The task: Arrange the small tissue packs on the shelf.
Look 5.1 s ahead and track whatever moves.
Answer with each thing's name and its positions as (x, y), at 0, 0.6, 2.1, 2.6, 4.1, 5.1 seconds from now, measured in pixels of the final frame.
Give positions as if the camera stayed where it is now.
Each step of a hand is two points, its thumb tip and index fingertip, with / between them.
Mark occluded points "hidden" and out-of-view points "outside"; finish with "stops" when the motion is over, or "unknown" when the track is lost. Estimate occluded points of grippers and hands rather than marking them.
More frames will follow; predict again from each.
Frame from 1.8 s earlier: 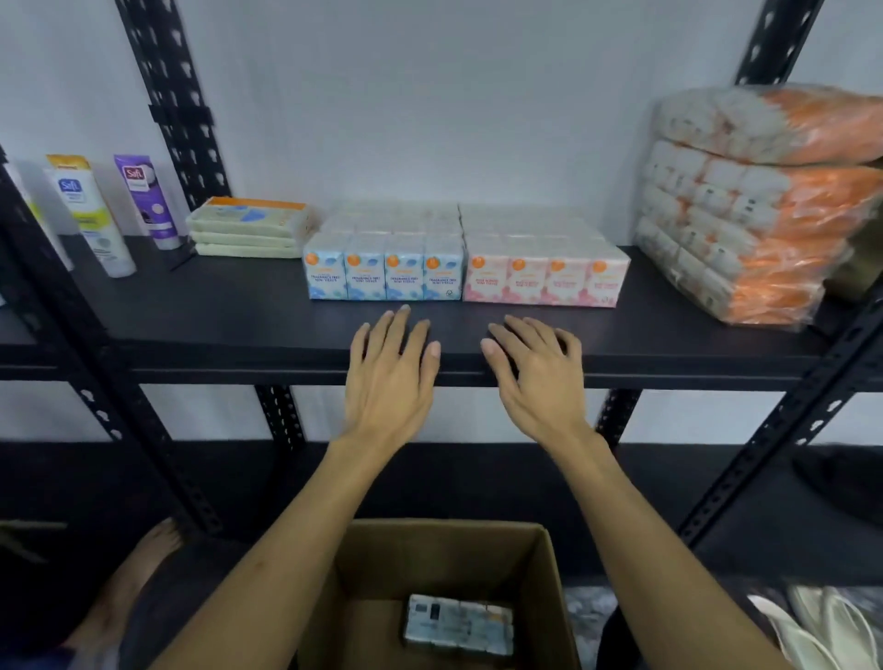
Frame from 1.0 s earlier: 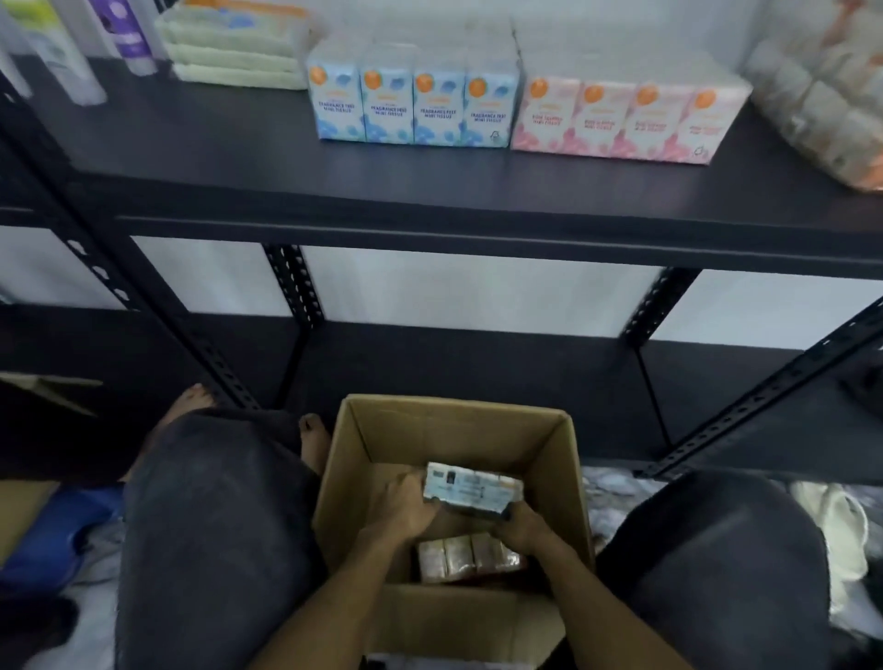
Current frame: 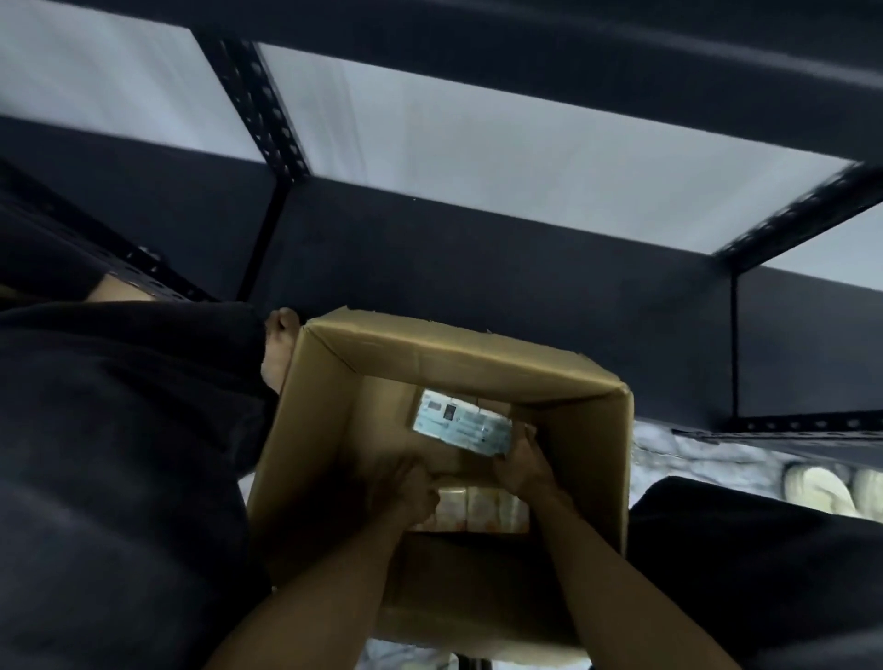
blue tissue multipack: (464, 423) (460, 435) (517, 473) hidden hidden hidden
yellow tissue multipack: (472, 510) (472, 512) (389, 486) hidden hidden hidden
left hand: (434, 489)/(424, 466) (415, 517)/(410, 491) (318, 440)/(315, 396) unknown
right hand: (494, 454)/(510, 422) (495, 444)/(507, 422) (564, 490)/(558, 431) unknown

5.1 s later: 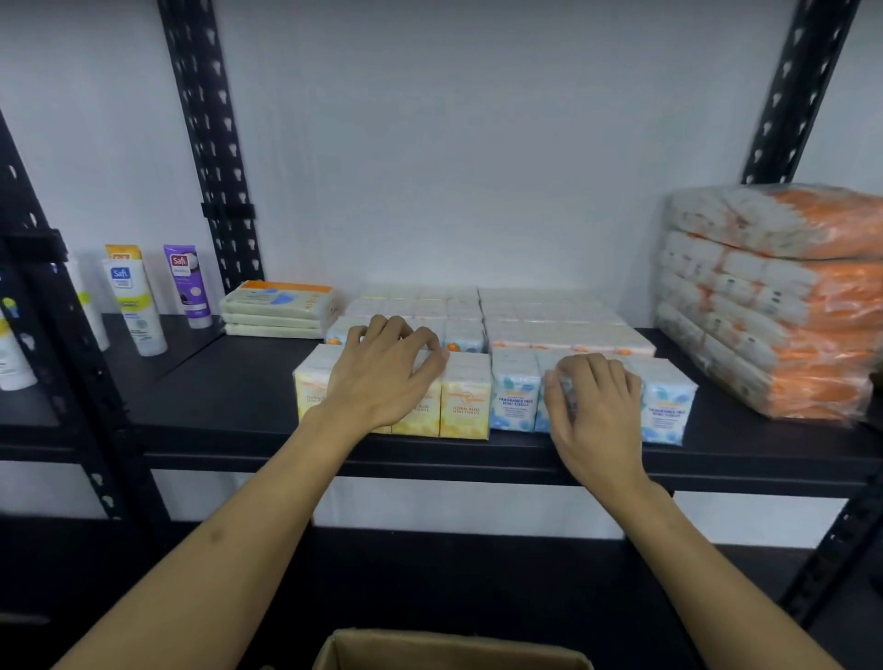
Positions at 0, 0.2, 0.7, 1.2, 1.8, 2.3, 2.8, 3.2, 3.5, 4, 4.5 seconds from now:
yellow tissue multipack: (393, 391) (393, 391) (393, 377) (397, 380) (395, 382) (394, 380) (396, 378) (395, 383) (394, 384) (395, 336) (379, 326)
left hand: (438, 347)/(435, 343) (447, 348)/(440, 344) (448, 352)/(423, 338) (447, 391)/(423, 360) (450, 392)/(425, 362) (442, 341)/(428, 323) (440, 373)/(423, 357) (443, 385)/(425, 363) (456, 385)/(434, 348) (459, 300)/(431, 250) (408, 331)/(386, 229)
right hand: (555, 376)/(562, 379) (566, 333)/(571, 356) (560, 337)/(583, 374) (579, 342)/(593, 376) (581, 379)/(591, 389) (556, 337)/(578, 375) (563, 334)/(581, 364) (563, 388)/(578, 373) (560, 355)/(579, 366) (547, 363)/(555, 365) (521, 394)/(541, 348)

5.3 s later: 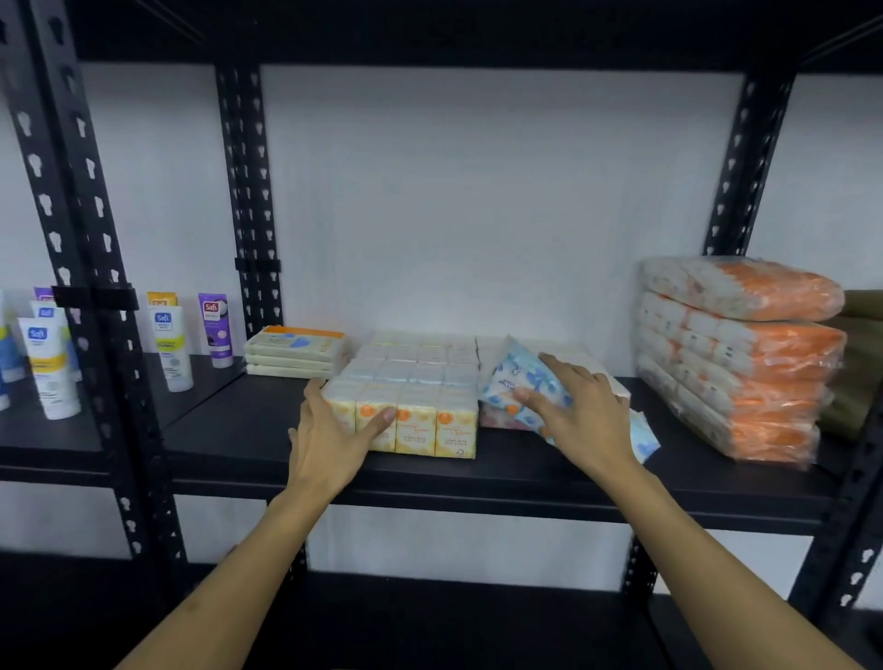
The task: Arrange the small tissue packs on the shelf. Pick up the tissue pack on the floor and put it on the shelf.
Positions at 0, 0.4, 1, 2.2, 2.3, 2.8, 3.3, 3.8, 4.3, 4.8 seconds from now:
blue tissue multipack: (566, 403) (553, 390) (576, 407) (569, 427) (568, 427) (564, 424) (560, 436) stops
left hand: (397, 406)/(325, 380) (391, 408)/(329, 383) (393, 409)/(331, 382) (454, 446)/(416, 391) (454, 446)/(417, 391) (446, 409)/(416, 380) (680, 619)/(659, 528) outside outside outside
right hand: (517, 387)/(540, 354) (559, 347)/(600, 327) (610, 381)/(646, 356) (545, 446)/(571, 402) (544, 446)/(571, 403) (542, 443)/(567, 401) (743, 659)/(790, 602) outside unknown

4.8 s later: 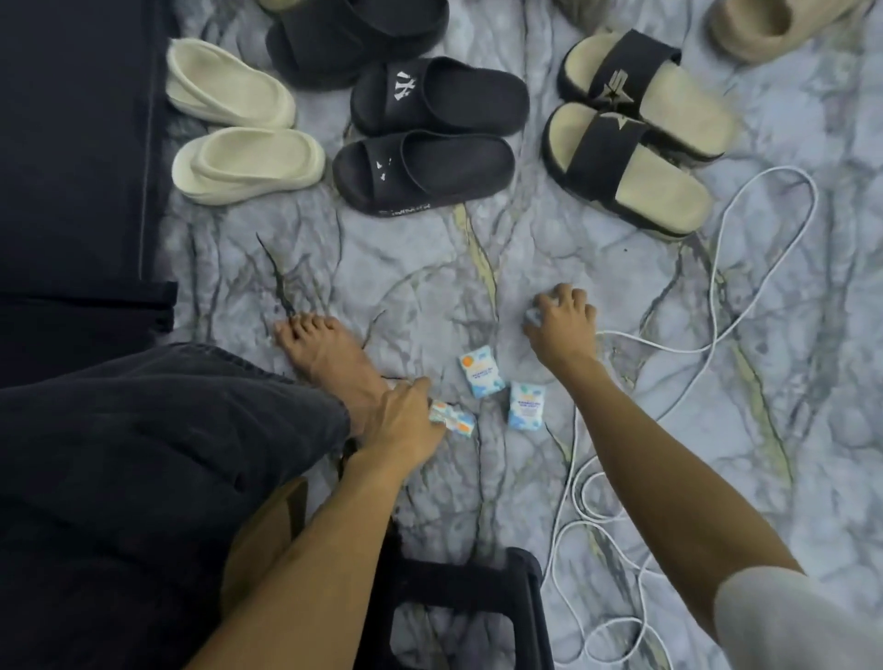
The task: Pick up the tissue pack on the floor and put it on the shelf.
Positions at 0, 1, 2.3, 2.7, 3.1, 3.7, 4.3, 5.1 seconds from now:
small blue tissue pack: (453, 419) (415, 378) outside outside outside outside hidden hidden
small blue tissue pack: (538, 316) (526, 301) outside outside outside hidden hidden hidden
left hand: (443, 422)/(425, 383) (417, 368)/(408, 361) outside outside outside unknown
right hand: (531, 326)/(545, 308) (511, 312)/(535, 295) outside outside outside unknown

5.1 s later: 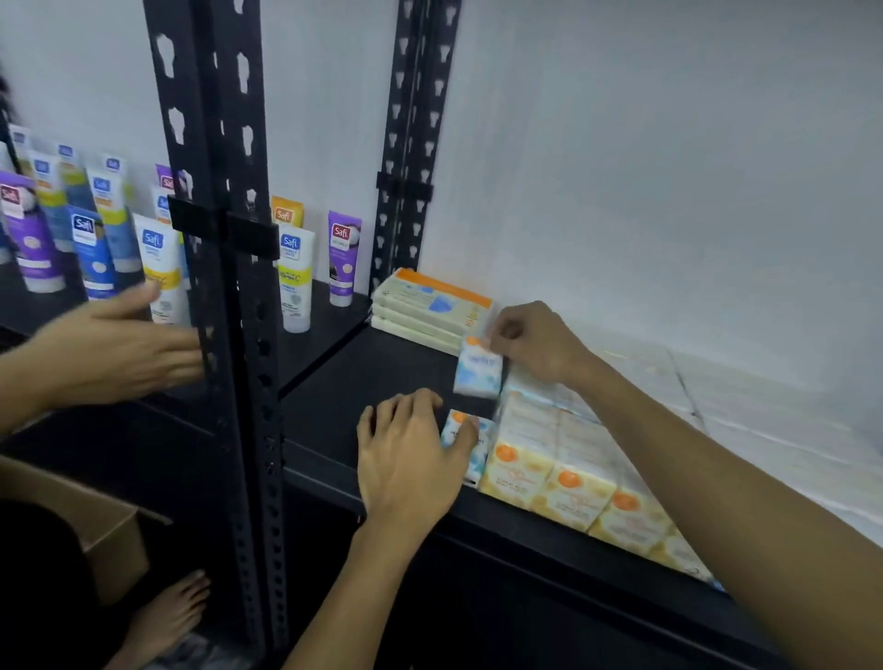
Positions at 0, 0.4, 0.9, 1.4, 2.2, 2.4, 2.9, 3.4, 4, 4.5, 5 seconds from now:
small blue tissue pack: (479, 367) (475, 394) (476, 397) stops
left hand: (472, 415)/(442, 404) (472, 414)/(450, 396) (465, 411)/(454, 396) (460, 403)/(436, 384) outside unknown
right hand: (484, 342)/(492, 350) (479, 378)/(482, 376) (467, 382)/(480, 381) (527, 347)/(522, 331) outside unknown

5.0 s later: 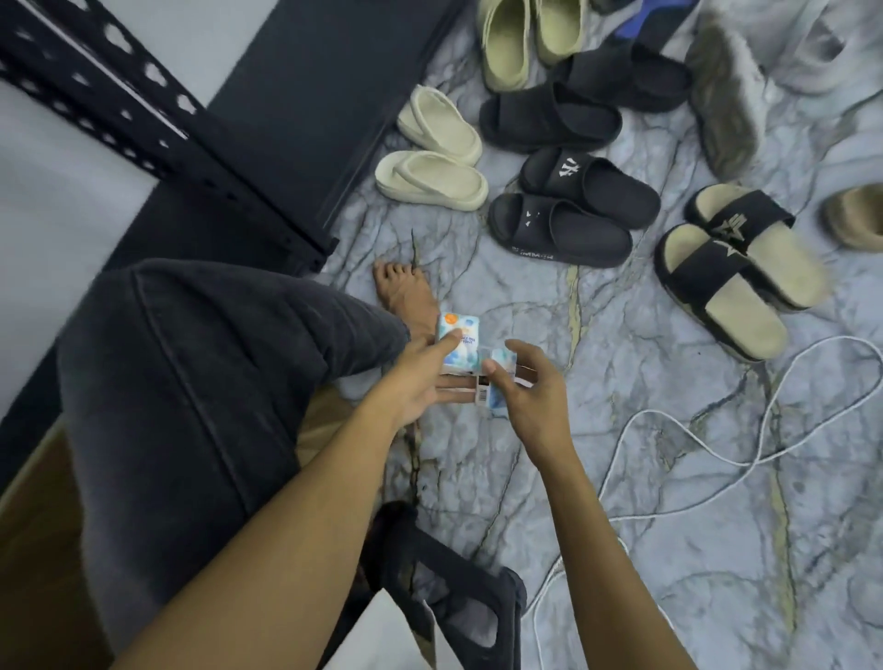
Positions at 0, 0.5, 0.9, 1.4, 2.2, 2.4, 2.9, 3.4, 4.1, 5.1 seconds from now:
small blue tissue pack: (458, 340) (296, 299) outside outside outside hidden outside outside outside outside
small blue tissue pack: (497, 381) (314, 340) outside outside hidden hidden hidden outside outside outside
left hand: (462, 336)/(465, 344) (220, 312)/(243, 316) outside outside unknown
right hand: (488, 359)/(504, 343) (276, 357)/(300, 333) outside outside unknown

